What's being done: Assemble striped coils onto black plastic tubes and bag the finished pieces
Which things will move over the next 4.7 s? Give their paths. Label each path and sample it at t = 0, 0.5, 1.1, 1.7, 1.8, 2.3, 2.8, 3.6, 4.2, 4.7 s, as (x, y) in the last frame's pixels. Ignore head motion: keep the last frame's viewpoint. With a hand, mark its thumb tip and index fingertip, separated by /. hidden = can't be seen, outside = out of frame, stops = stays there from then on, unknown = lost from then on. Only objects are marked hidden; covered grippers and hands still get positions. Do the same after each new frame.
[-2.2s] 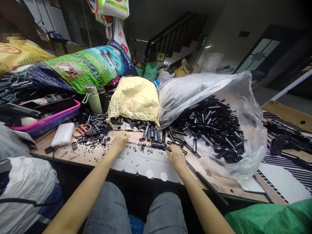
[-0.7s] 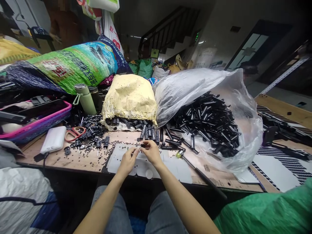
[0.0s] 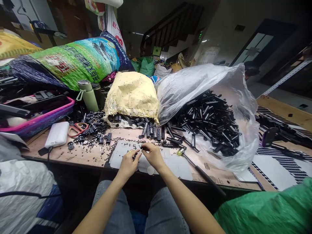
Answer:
striped coil 1: (136, 154) (126, 150) (139, 152) (136, 151) (137, 152) (149, 154) (145, 149) (158, 162) (158, 166) (158, 160)
black plastic tube 1: hidden hidden hidden hidden hidden hidden (165, 139) (161, 163) (161, 165) (161, 160)
left hand: (140, 153)/(141, 149) (132, 147)/(132, 144) (143, 152)/(143, 144) (141, 147)/(142, 144) (143, 148)/(143, 144) (153, 152)/(154, 145) (152, 145)/(150, 143) (161, 149)/(163, 150) (164, 156)/(165, 155) (154, 161)/(162, 157)
right hand: (143, 151)/(139, 147) (136, 137)/(135, 136) (144, 146)/(142, 147) (153, 138)/(150, 139) (150, 142)/(149, 140) (157, 152)/(151, 149) (163, 138)/(161, 138) (153, 181)/(165, 147) (157, 178)/(164, 152) (196, 168)/(196, 173)

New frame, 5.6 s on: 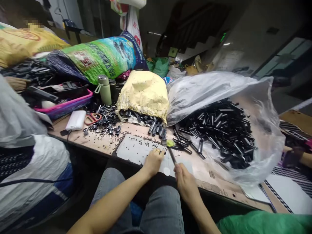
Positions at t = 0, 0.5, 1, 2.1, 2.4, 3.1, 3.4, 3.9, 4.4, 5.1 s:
small hammer with yellow-green head: (177, 167) (197, 173) (200, 170) (205, 176) (205, 176) (205, 176) (205, 176) (205, 176) (205, 176) (188, 180)
striped coil 2: hidden hidden hidden hidden (150, 143) (166, 160) (162, 152) (162, 163) (164, 163) (163, 160)
black plastic tube 2: hidden hidden hidden (169, 164) (169, 164) (172, 156) (173, 154) (165, 163) (167, 164) (166, 160)
left hand: (158, 155)/(164, 150) (102, 120)/(101, 117) (134, 113)/(130, 110) (156, 149)/(155, 144) (155, 145)/(153, 142) (167, 159)/(169, 160) (167, 153)/(168, 149) (167, 148)/(170, 153) (169, 158)/(170, 155) (161, 162)/(167, 158)
right hand: (176, 165)/(175, 173) (196, 170)/(198, 176) (198, 165)/(199, 163) (165, 177)/(171, 152) (165, 175)/(172, 154) (179, 152)/(164, 159) (175, 156)/(173, 150) (160, 180)/(169, 147) (159, 173)/(167, 151) (188, 180)/(186, 186)

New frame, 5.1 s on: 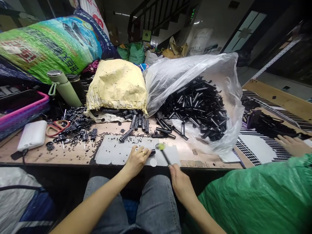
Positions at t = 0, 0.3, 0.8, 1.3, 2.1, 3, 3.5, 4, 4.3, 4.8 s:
small hammer with yellow-green head: (172, 168) (166, 165) (171, 161) (184, 160) hidden (188, 161) (188, 161) (188, 161) (188, 161) (180, 161)
striped coil 2: (148, 153) (139, 155) hidden hidden hidden hidden hidden hidden hidden hidden
black plastic tube 2: (151, 152) (140, 152) hidden hidden hidden hidden hidden hidden hidden hidden
striped coil 3: (125, 136) (125, 136) (125, 136) (126, 135) (138, 139) (139, 148) (139, 154) (141, 158) (147, 154) (146, 152)
black plastic tube 3: hidden hidden hidden hidden (160, 141) (148, 148) (142, 153) (143, 157) (149, 152) (149, 150)
left hand: (145, 156)/(151, 151) (155, 165)/(153, 151) (101, 151)/(108, 140) (121, 141)/(120, 137) (146, 137)/(143, 141) (142, 137)/(145, 135) (143, 139)/(146, 142) (144, 142)/(147, 149) (149, 154)/(151, 144) (142, 155)/(149, 150)
right hand: (173, 166)/(172, 172) (162, 165)/(161, 171) (171, 156)/(172, 164) (177, 146)/(177, 145) (164, 136)/(158, 134) (143, 159)/(151, 132) (138, 171)/(144, 139) (138, 171)/(145, 142) (144, 161)/(150, 142) (177, 157)/(175, 162)

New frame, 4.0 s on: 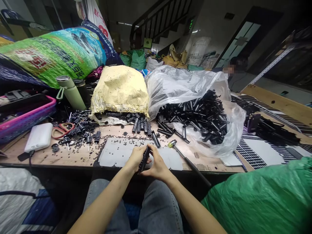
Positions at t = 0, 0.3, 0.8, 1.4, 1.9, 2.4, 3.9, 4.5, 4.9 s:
small hammer with yellow-green head: (190, 163) (190, 163) (183, 163) (153, 169) (157, 166) (170, 161) hidden (195, 160) (195, 160)
striped coil 3: (143, 161) (149, 156) (148, 154) (140, 157) (141, 157) hidden hidden hidden hidden
black plastic tube 3: (146, 159) (152, 154) (152, 152) (140, 155) (140, 155) hidden hidden hidden hidden
striped coil 4: hidden hidden hidden hidden hidden hidden (136, 146) (144, 147) (145, 153)
black plastic tube 4: hidden hidden hidden hidden hidden hidden (166, 134) (149, 144) (153, 149)
left hand: (147, 144)/(149, 151) (152, 156)/(154, 147) (144, 157)/(152, 152) (156, 165)/(155, 150) (157, 164)/(155, 149) (92, 155)/(98, 142) (131, 149)/(132, 144) (151, 144)/(150, 146) (148, 143)/(149, 142)
right hand: (141, 173)/(148, 144) (147, 163)/(152, 144) (180, 159)/(178, 164) (152, 165)/(151, 170) (151, 164)/(151, 167) (168, 158)/(170, 163) (169, 135)/(168, 135) (148, 154)/(151, 141) (148, 161)/(156, 135)

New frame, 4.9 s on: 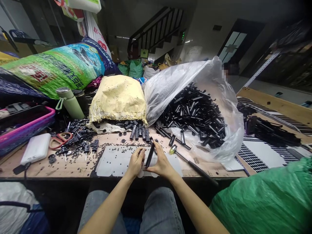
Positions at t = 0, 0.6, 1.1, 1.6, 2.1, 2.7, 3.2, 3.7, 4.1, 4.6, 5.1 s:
small hammer with yellow-green head: (194, 166) (194, 166) (192, 164) (170, 171) (164, 169) (190, 162) (191, 164) (193, 166) stops
striped coil 4: (142, 160) (141, 168) (146, 163) (147, 163) hidden hidden hidden hidden hidden hidden hidden
black plastic tube 4: (150, 155) (145, 166) (149, 161) (150, 162) hidden hidden hidden hidden hidden hidden hidden
striped coil 5: hidden hidden hidden hidden hidden hidden (136, 133) (149, 155) (143, 163) (145, 167) (147, 168)
black plastic tube 5: hidden hidden hidden hidden hidden hidden (163, 132) (154, 158) (148, 165) stops
left hand: (145, 149)/(147, 149) (145, 148)/(149, 155) (143, 165)/(149, 160) (150, 170)/(150, 159) (131, 158)/(136, 149) (125, 132)/(123, 128) (139, 134)/(136, 131) (153, 154)/(153, 154) (146, 149)/(149, 147) (151, 152)/(152, 155) (153, 155)/(155, 157)
right hand: (146, 168)/(153, 141) (142, 182)/(146, 150) (182, 160)/(186, 159) (169, 171)/(168, 177) (166, 168)/(166, 174) (185, 159)/(188, 161) (166, 135)/(164, 134) (155, 148)/(150, 151) (146, 183)/(151, 148) (146, 181)/(150, 150) (145, 183)/(152, 152)

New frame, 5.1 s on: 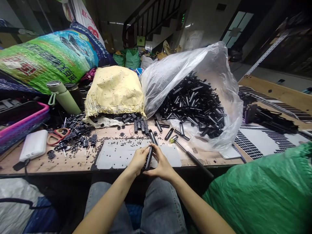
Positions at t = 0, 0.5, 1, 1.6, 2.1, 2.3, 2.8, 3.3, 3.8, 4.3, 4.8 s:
small hammer with yellow-green head: (192, 157) (192, 157) (186, 159) (154, 175) (184, 155) (190, 155) (191, 157) stops
striped coil 5: (146, 160) (150, 156) (149, 154) (139, 159) hidden hidden hidden hidden hidden hidden hidden
black plastic tube 5: (149, 158) (152, 154) (151, 153) (139, 157) outside hidden hidden hidden hidden hidden hidden
black plastic tube 6: hidden hidden hidden hidden hidden hidden hidden (154, 134) (150, 143) (143, 147) (143, 147)
thin metal rod for coil: hidden hidden hidden hidden hidden hidden hidden hidden (141, 150) (135, 150) (129, 149)
left hand: (152, 147)/(154, 149) (154, 155)/(154, 147) (144, 156)/(151, 150) (155, 161)/(156, 151) outside (81, 138)/(78, 134) (123, 121)/(125, 122) (129, 132)/(128, 132) (138, 156)/(139, 146) (132, 149)/(130, 144) (132, 150)/(131, 146)
right hand: (145, 173)/(151, 144) (146, 166)/(153, 146) (184, 158)/(182, 161) (154, 171)/(155, 178) (183, 154)/(184, 159) (186, 154)/(189, 156) (165, 134)/(165, 134) (153, 138)/(153, 138) (150, 148)/(151, 147) (137, 135)/(136, 135) (135, 145)/(135, 141)

